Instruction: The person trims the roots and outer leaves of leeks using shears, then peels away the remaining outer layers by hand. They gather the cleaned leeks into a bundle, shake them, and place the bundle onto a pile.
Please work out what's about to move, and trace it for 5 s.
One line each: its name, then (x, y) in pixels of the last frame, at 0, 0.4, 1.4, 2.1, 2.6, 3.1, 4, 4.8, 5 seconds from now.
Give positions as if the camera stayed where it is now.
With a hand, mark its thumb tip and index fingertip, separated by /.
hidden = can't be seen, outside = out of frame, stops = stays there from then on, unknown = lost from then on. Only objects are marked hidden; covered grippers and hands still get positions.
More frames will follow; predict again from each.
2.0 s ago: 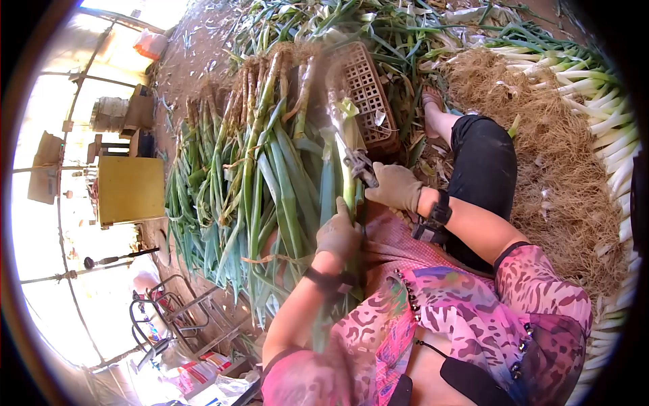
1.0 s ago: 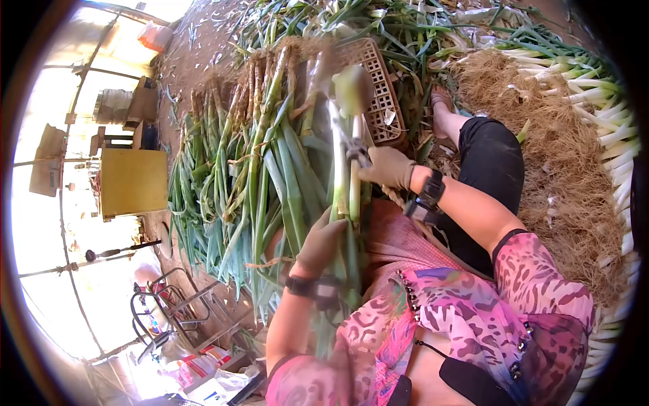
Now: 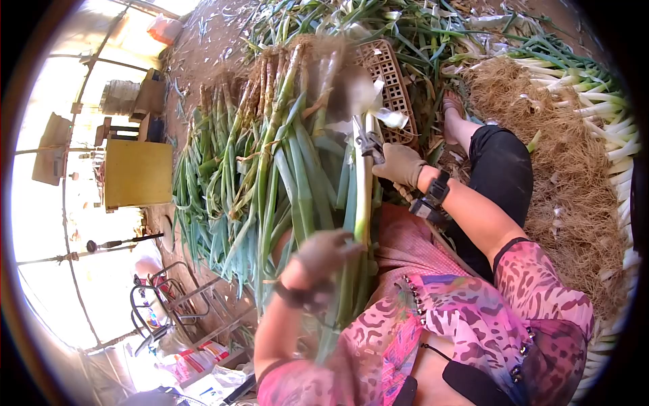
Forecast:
metal trimming tool with hose: (369, 145) (392, 171) (401, 196) (399, 178) (384, 155) (379, 137) (405, 163) (403, 171) (406, 169)
long leek with roots: (267, 147) (265, 157) (367, 177) (363, 203) (368, 212) (366, 209) (372, 199) stops
long leek with roots: hidden hidden hidden hidden hidden (291, 140) (252, 180) (226, 173) (128, 247)
left hand: (352, 240)/(349, 228) (266, 166)/(258, 160) (370, 196)/(368, 192) (361, 222)/(363, 201) (365, 234)/(368, 216) (363, 235)/(370, 218) (258, 202)/(252, 196) (231, 176)/(224, 177) (113, 227)/(110, 235)
right hand: (375, 167)/(387, 162) (399, 197)/(410, 184) (412, 231)/(422, 214) (404, 212)/(414, 203) (387, 174)/(399, 172) (377, 156)/(389, 161) (408, 189)/(415, 184) (406, 197)/(416, 186) (408, 196)/(417, 185)

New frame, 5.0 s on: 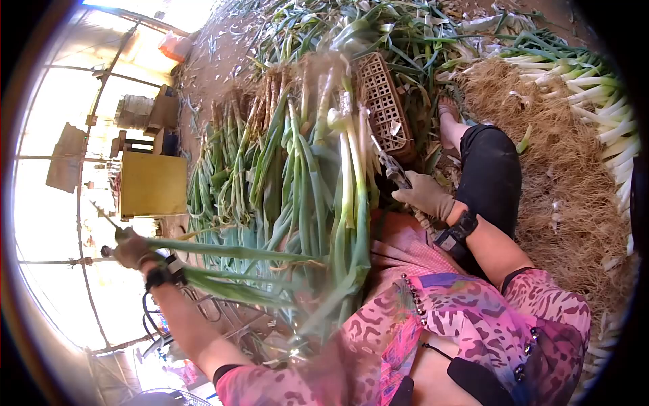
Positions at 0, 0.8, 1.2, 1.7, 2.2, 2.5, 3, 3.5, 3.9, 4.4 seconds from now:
metal trimming tool with hose: (393, 171) (393, 167) (380, 201) (385, 188) (382, 147) (382, 186) (370, 146) (392, 158) (351, 177) (386, 166)
long leek with roots: (142, 244) (339, 163) (334, 181) (346, 176) (358, 180) (349, 184) (354, 187) (363, 200) (337, 185) (337, 185)
long leek with roots: hidden hidden hidden hidden hidden hidden hidden (297, 153) (298, 152) (288, 186)
left hand: (129, 224)/(126, 232) (342, 163)/(326, 160) (331, 192)/(324, 188) (346, 188)/(336, 186) (358, 195)/(356, 195) (351, 201)/(347, 200) (357, 208)/(347, 211) (357, 215)/(352, 224) (308, 158)/(289, 158) (295, 205)/(286, 203)
right hand: (395, 195)/(406, 186) (394, 192)/(404, 189) (387, 230)/(395, 218) (388, 218)/(401, 208) (382, 164)/(395, 166) (385, 203)/(399, 197) (369, 159)/(385, 156) (391, 176)/(401, 181) (361, 204)/(370, 192) (390, 189)/(400, 185)

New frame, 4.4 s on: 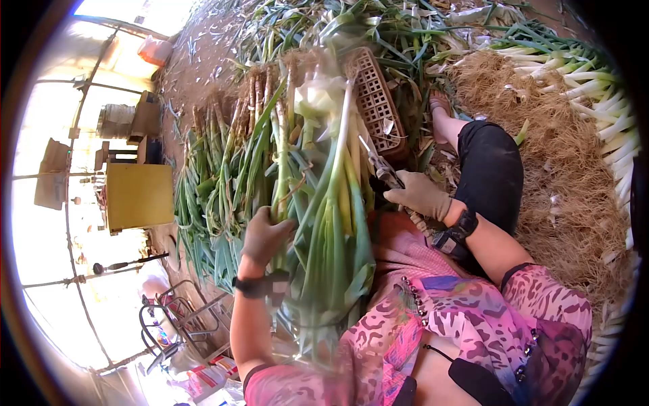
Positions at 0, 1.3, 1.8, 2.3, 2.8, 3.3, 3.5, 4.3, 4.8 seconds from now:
metal trimming tool with hose: (383, 170) (394, 174) (386, 192) (377, 150) (372, 147) (356, 183) (365, 172) (386, 180) (376, 214)
long leek with roots: (281, 198) (325, 158) (337, 177) (342, 182) (360, 204) (367, 198) stops
long leek with roots: hidden hidden (280, 151) (280, 151) (280, 151) (280, 151) (279, 147) (63, 204) (320, 173)
left hand: (290, 217)/(280, 215) (332, 156)/(323, 156) (341, 188)/(334, 181) (343, 190)/(340, 197) (360, 223)/(359, 226) (274, 147)/(265, 151) (289, 144)/(277, 150) (83, 201)/(61, 181) (334, 185)/(324, 175)
right hand: (388, 195)/(398, 189) (394, 203)/(400, 202) (388, 216)/(398, 211) (373, 166)/(388, 167) (371, 161)/(384, 157) (369, 209)/(376, 198) (375, 198)/(384, 190) (387, 202)/(395, 197) (387, 234)/(392, 220)

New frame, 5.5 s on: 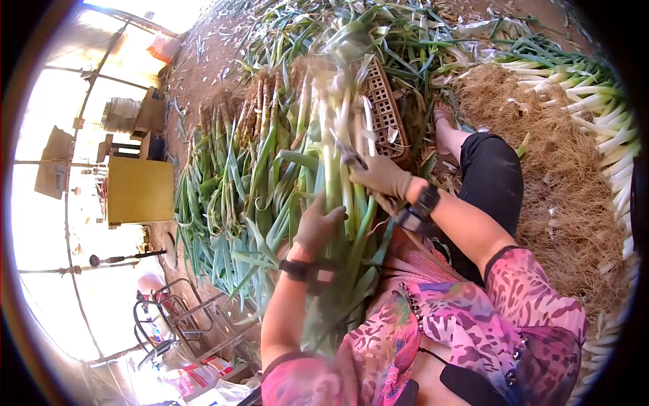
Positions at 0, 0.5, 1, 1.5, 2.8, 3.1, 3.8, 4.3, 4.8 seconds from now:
metal trimming tool with hose: (350, 156) (333, 147) (346, 181) (395, 148) (397, 161) stops
long leek with roots: (332, 188) (328, 198) (306, 201) (308, 171) hidden hidden hidden hidden hidden
bundle of peeled leeks: hidden hidden hidden hidden (326, 188) (315, 202) (334, 191) (334, 180) (312, 199)
left hand: (341, 209)/(333, 192) (338, 221)/(334, 206) (317, 220)/(321, 215) (327, 168)/(302, 164) (311, 172)/(320, 175) (278, 190)/(278, 184) (313, 181)/(310, 183) (327, 179)/(325, 182) (314, 185)/(318, 183)
right hand: (352, 180)/(365, 180) (337, 162)/(350, 165) (355, 197)/(363, 189) (381, 163)/(391, 156) (332, 184)/(323, 188) (351, 179)/(342, 181) (348, 170)/(353, 159) (344, 177)/(348, 164) (323, 206)/(339, 156)

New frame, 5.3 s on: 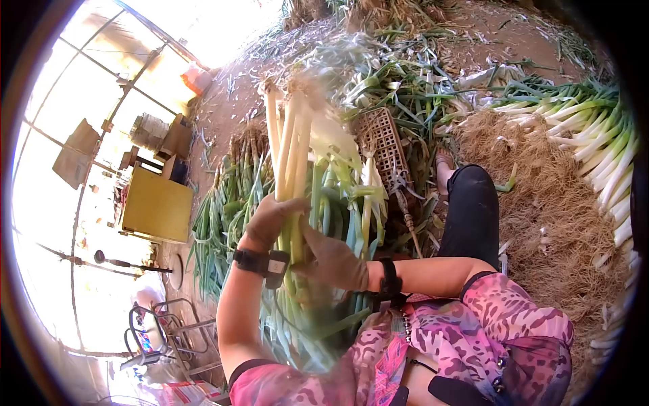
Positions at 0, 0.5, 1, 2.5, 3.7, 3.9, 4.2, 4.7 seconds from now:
bundle of peeled leeks: (290, 223) (308, 264) (293, 277) (324, 278) (316, 274) (311, 279) (246, 295) (142, 332)
handful of peeled leek skins and leaves: (340, 152) (366, 118) (386, 91) (327, 139) (356, 183) (369, 162) (405, 112) hidden
left hand: (304, 201)/(307, 204) (323, 271)/(326, 254) (308, 276)/(300, 265) (338, 269)/(325, 241) (332, 268)/(319, 252) (327, 277)/(316, 261) (247, 284)/(248, 279) (124, 311)/(128, 307)
right hand: (298, 268)/(303, 216) (306, 127)/(307, 116) (363, 79)/(363, 86) (328, 166)/(339, 164) (339, 219)/(332, 210) (349, 163)/(340, 144) (392, 158)/(382, 149) (332, 90)/(325, 79)

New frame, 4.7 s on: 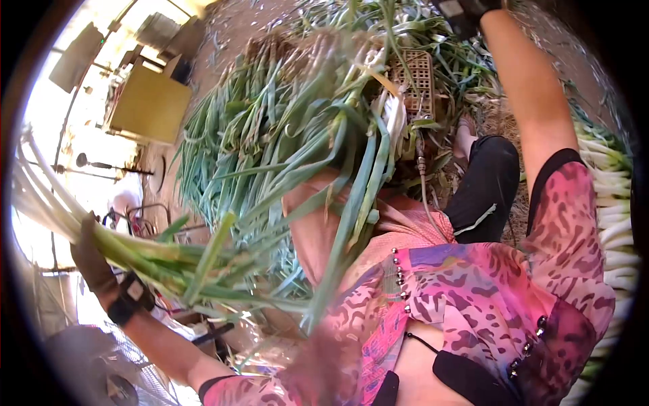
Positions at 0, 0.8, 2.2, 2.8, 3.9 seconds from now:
bundle of peeled leeks: (107, 244) (282, 134) (78, 225) (55, 244) (98, 216)
single peeled leek: (350, 96) (354, 122) hidden hidden hidden
loose pale leek leaves: (392, 117) (405, 61) (381, 45) hidden hidden
left hand: (89, 216)/(94, 212) (297, 138)/(305, 130) (60, 211)/(67, 201) unknown
right hand: (400, 8)/outside (355, 93)/(353, 97) (375, 101)/(372, 83) (331, 238)/(337, 232) (221, 240)/(218, 232)

